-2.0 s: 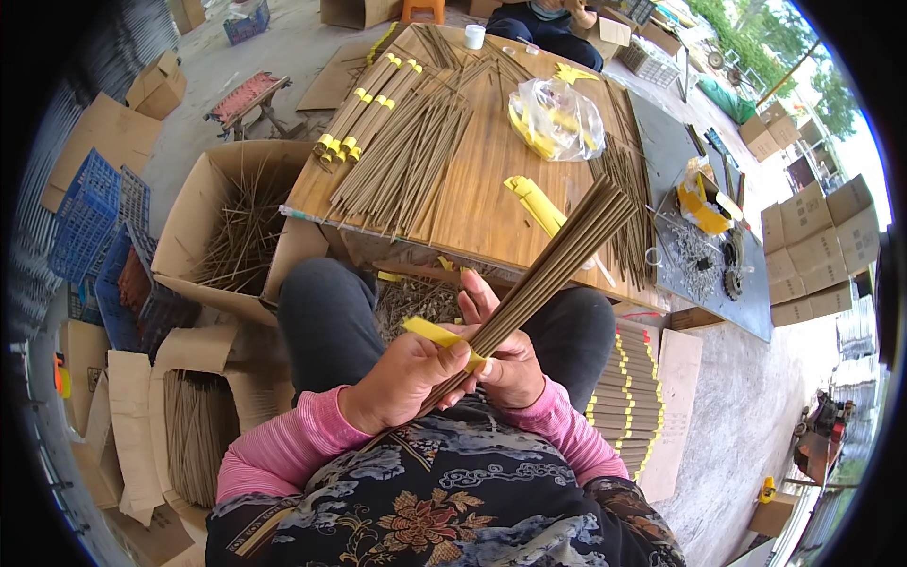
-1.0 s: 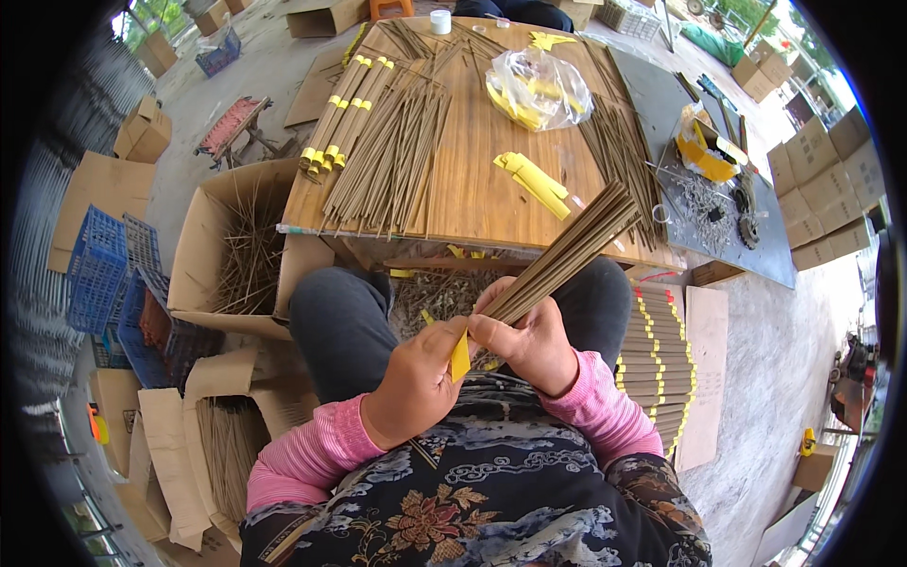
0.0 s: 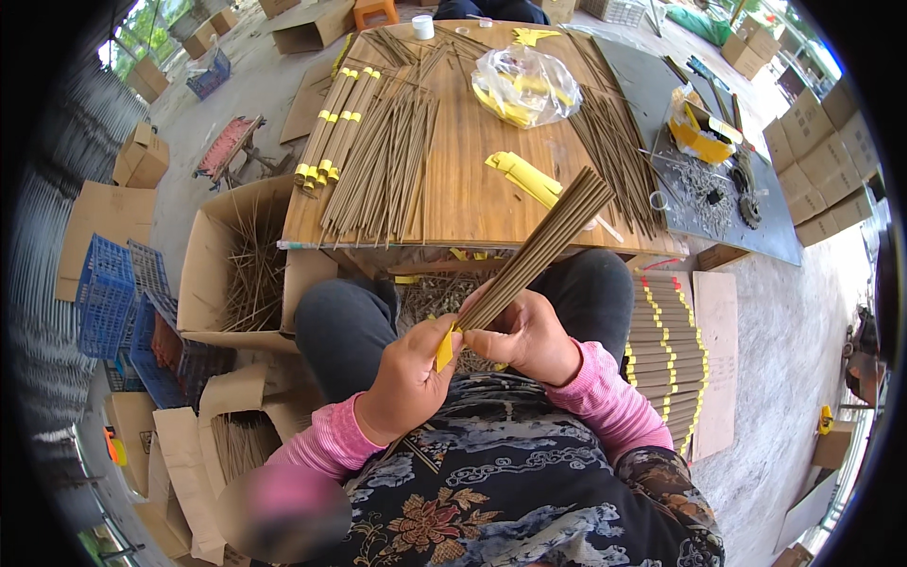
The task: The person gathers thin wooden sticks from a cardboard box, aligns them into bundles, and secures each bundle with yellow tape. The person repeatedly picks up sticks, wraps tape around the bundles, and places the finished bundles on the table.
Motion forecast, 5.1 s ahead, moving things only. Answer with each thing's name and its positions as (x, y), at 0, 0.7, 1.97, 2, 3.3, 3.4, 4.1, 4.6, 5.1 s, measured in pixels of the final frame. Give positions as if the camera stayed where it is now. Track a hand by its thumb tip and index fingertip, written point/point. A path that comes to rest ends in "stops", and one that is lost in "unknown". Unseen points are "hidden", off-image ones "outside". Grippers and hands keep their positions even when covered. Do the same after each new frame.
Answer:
bundle of thin brown sticks: (502, 291) (507, 287) (483, 253) (482, 253) (471, 203) (477, 199) (498, 187) (487, 183) (473, 183)
yellow paper strip: (446, 349) (455, 353) (451, 319) (451, 319) (467, 267) (473, 262) (498, 243) (488, 240) (476, 236)
left hand: (458, 341)/(458, 318) (461, 349)/(458, 302) (457, 331)/(449, 277) (458, 331)/(451, 277) (451, 249)/(472, 254) (459, 245)/(479, 249) (485, 232)/(500, 223) (474, 227)/(494, 222) (454, 222)/(487, 222)
right hand: (469, 340)/(463, 309) (469, 338)/(466, 309) (460, 325)/(455, 286) (461, 325)/(457, 285) (598, 222)/(611, 221) (595, 227)/(608, 228) (623, 231)/(620, 233) (627, 228)/(628, 231) (627, 243)/(619, 244)

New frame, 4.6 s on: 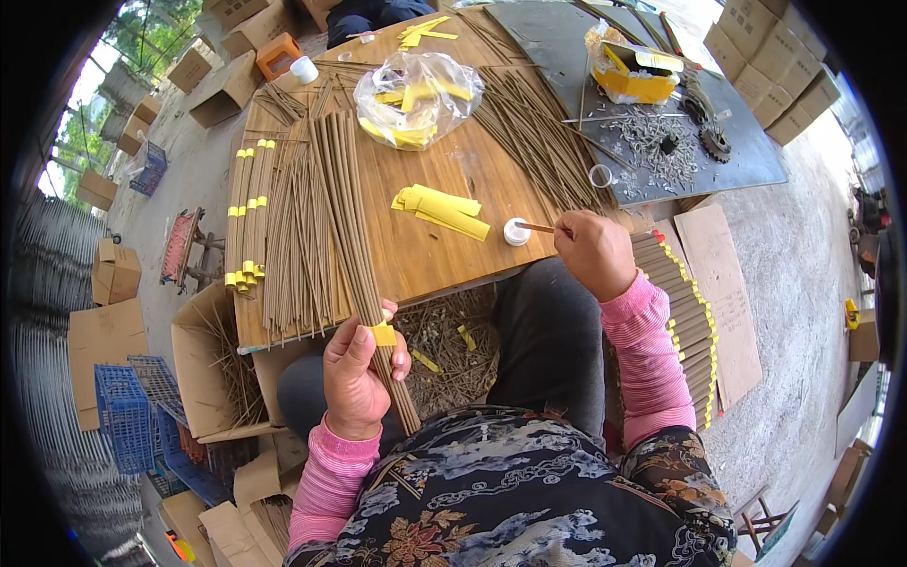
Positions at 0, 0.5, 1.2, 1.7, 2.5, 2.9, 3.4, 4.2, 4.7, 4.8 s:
bundle of thin brown sticks: (361, 272) (342, 285) (318, 331) (307, 336) (289, 340) (297, 337) (292, 338) (301, 331) (335, 300) (341, 297)
yellow paper strip: (381, 335) (365, 339) (342, 391) (336, 389) (324, 389) (333, 387) (325, 388) (334, 384) (361, 361) (366, 359)
flat glue spatula: (543, 228) (538, 247) (381, 386) (366, 410) (373, 402) (372, 429) (380, 401) (405, 399) (520, 225) (518, 222)
left hand: (360, 330)/(385, 309) (336, 337)/(372, 318) (321, 390)/(353, 360) (310, 392)/(346, 361) (296, 392)/(335, 365) (300, 390)/(341, 365) (294, 384)/(335, 364) (306, 383)/(343, 361) (337, 358)/(367, 337) (342, 355)/(371, 333)
right hand: (564, 231)/(567, 233) (559, 262)/(551, 264) (423, 389)/(416, 383) (408, 406)/(401, 403) (421, 409)/(414, 392) (422, 428)/(411, 418) (424, 406)/(418, 395) (463, 395)/(447, 388) (532, 233)/(535, 226) (530, 231)/(534, 226)

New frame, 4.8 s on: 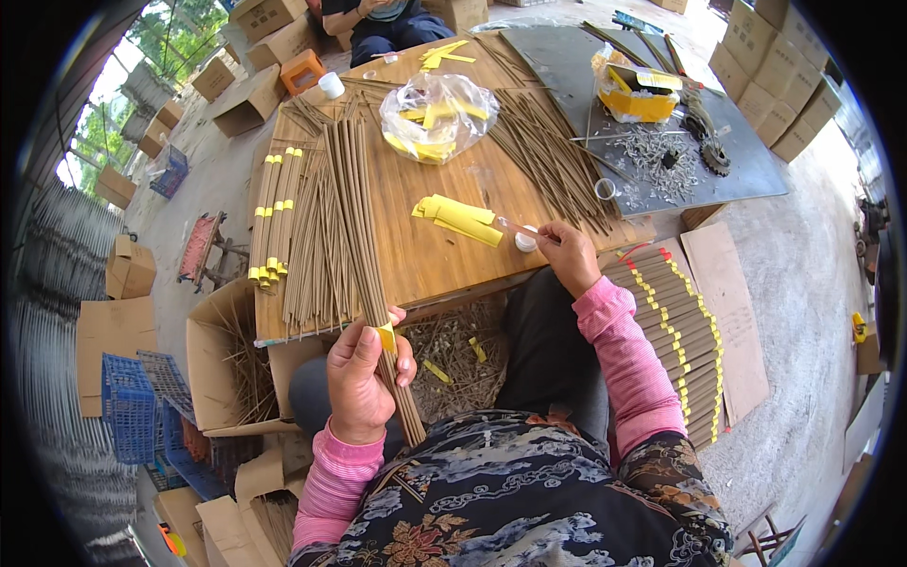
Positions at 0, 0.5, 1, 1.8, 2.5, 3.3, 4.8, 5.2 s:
bundle of thin brown sticks: (367, 279) (393, 284) (391, 319) (379, 316) (373, 319) (363, 315) (337, 384) (344, 384)
yellow paper strip: (385, 337) (403, 344) (398, 385) (389, 385) (383, 390) (378, 384) hidden hidden
left hand: (364, 331)/(391, 314) (394, 344)/(401, 318) (378, 386)/(405, 360) (360, 382)/(410, 360) (356, 383)/(404, 357) (349, 379)/(388, 345) (262, 346)/(284, 266) (260, 321)/(279, 255)
right hand: (539, 239)/(543, 235) (463, 333)/(468, 270) (401, 405)/(375, 374) (410, 389)/(381, 356) (394, 395)/(375, 370) (386, 384)/(373, 366) (339, 410)/(345, 399) (336, 394)/(339, 383)

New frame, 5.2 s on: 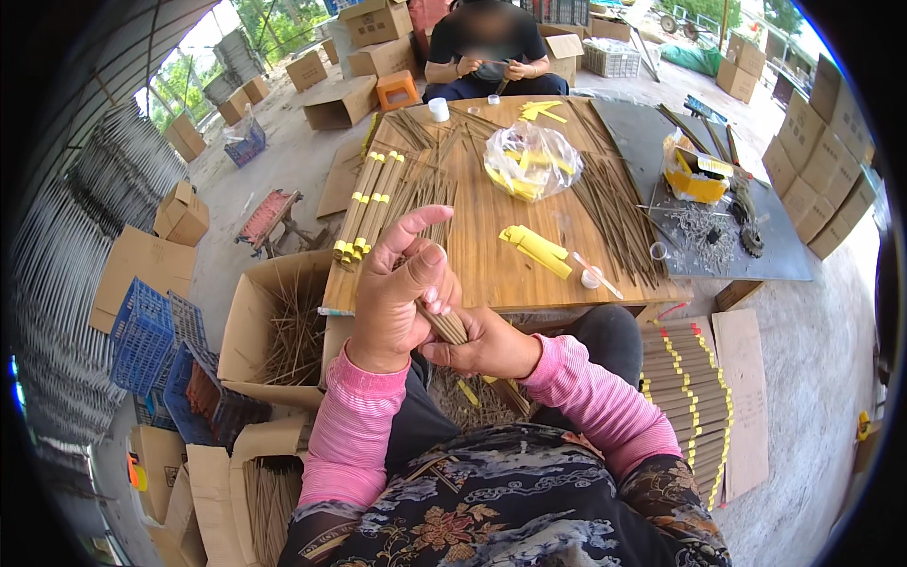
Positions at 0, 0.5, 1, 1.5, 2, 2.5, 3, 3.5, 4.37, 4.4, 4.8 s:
bundle of thin brown sticks: (452, 330) (456, 317) (450, 327) (481, 326) (453, 427) (458, 398) (441, 372) (430, 367) stops
yellow paper strip: hidden hidden hidden hidden (424, 459) (425, 448) (410, 418) (396, 405) (391, 403) (391, 404) (392, 413)
yellow paper strip: hidden hidden hidden hidden hidden hidden hidden hidden (545, 256) (545, 256) (513, 268)
left hand: (432, 241)/(445, 209) (425, 273)/(416, 203) (479, 296)/(468, 260) (500, 333)/(476, 253) (503, 378)/(514, 372) (480, 345)/(497, 362) (461, 325)/(476, 348) (452, 321)/(465, 341) stops
right hand: (427, 348)/(429, 341) (431, 332)/(434, 321) (433, 352)/(433, 334) (493, 335)/(507, 283) (499, 341)/(508, 343) (496, 355)/(485, 332) (507, 273)/(506, 277) (533, 259)/(540, 255) (533, 242)/(545, 235) (532, 240)/(543, 235) (505, 244)/(497, 247)

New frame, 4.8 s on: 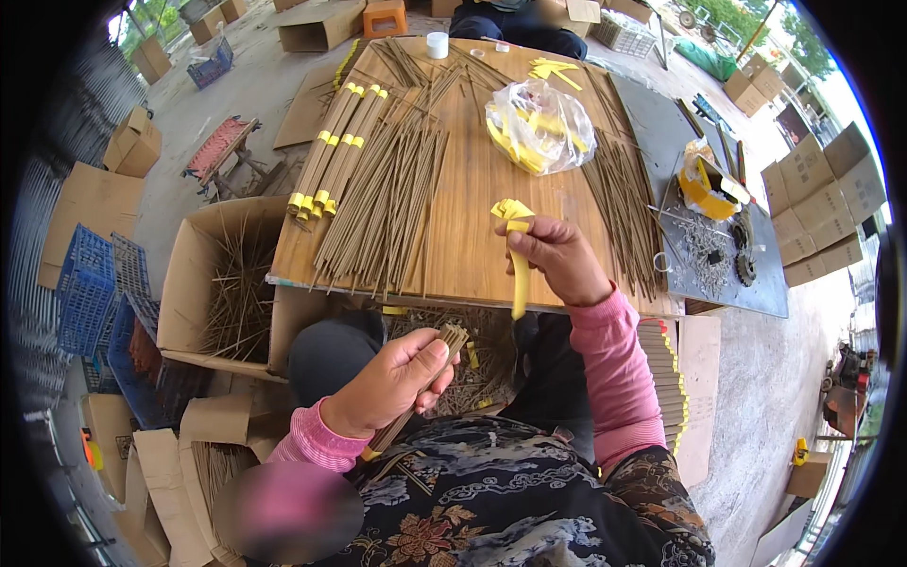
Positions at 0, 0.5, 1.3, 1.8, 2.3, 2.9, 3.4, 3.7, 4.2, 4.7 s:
bundle of thin brown sticks: (411, 400) (417, 430) (427, 451) (432, 451) (431, 439) (453, 448) (459, 460) (442, 456) (448, 456) (451, 457)
yellow paper strip: (370, 454) (380, 483) (389, 501) (394, 501) hidden hidden hidden hidden hidden hidden
yellow paper strip: (520, 269) (530, 415) (514, 420) (515, 416) (483, 369) (495, 401) (489, 389) (475, 380) (491, 397) (491, 397)
left hand: (445, 345)/(456, 365) (456, 369)/(464, 383) (465, 393)/(486, 389) (461, 382)/(480, 401) (454, 376)/(471, 353) (484, 404)/(495, 362) (495, 408)/(474, 338) (478, 400)/(453, 330) (485, 401)/(464, 333) (483, 397)/(465, 332)
right hand: (517, 238)/(503, 238) (494, 389)/(492, 385) (477, 395)/(501, 381) (482, 397)/(496, 373) (478, 375)/(501, 344) (503, 412)/(483, 406) (507, 429)/(494, 409) (489, 420)/(497, 385) (493, 420)/(515, 406) (493, 420)/(517, 412)

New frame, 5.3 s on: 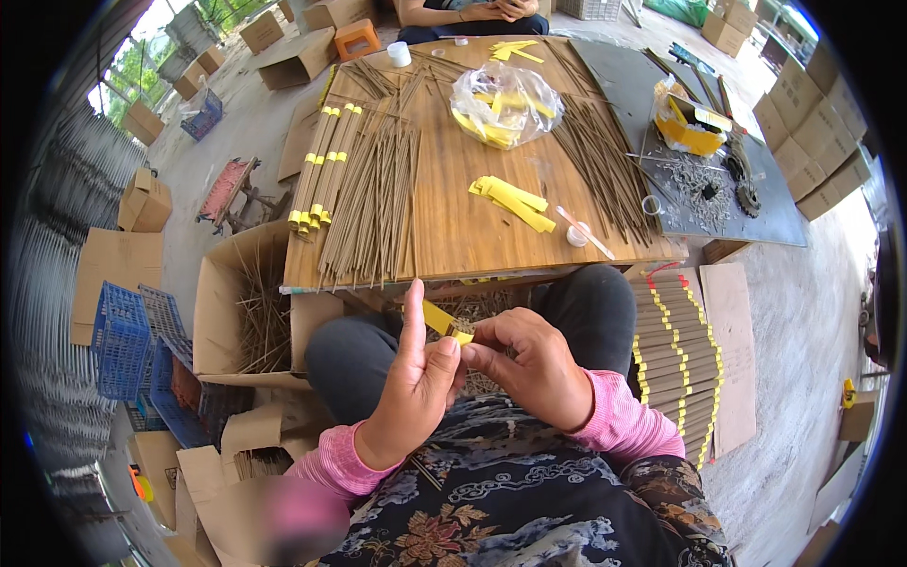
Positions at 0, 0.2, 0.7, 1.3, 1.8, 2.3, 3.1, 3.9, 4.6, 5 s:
bundle of thin brown sticks: (435, 390) (443, 394) (448, 411) (454, 428) (458, 422) (449, 420) (435, 414) (466, 403) (466, 333) (458, 327)
flat glue spatula: (584, 232) (584, 232) (584, 232) (584, 232) (584, 232) (584, 232) (584, 232) (584, 232) (581, 226) (531, 247)
yellow paper strip: (444, 323) (438, 328) (463, 356) (487, 395) (495, 412) (481, 390) (454, 366) (486, 355) (472, 265) (456, 255)
left hand: (452, 343)/(414, 286) (455, 348)/(423, 288) (468, 367)/(452, 301) (482, 391)/(477, 317) (474, 366)/(501, 332) (470, 364)/(465, 313) (437, 360)/(459, 353) (486, 355)/(502, 362) (449, 259)/(475, 252) (430, 249)/(463, 237)
right hand: (468, 357)/(481, 347) (472, 358)/(470, 354) (487, 387)/(471, 359) (500, 396)/(487, 386) (507, 402)/(492, 403) (529, 367)/(488, 326) (463, 379)/(478, 359) (495, 377)/(496, 308) (587, 243)/(593, 247) (559, 278)/(532, 272)

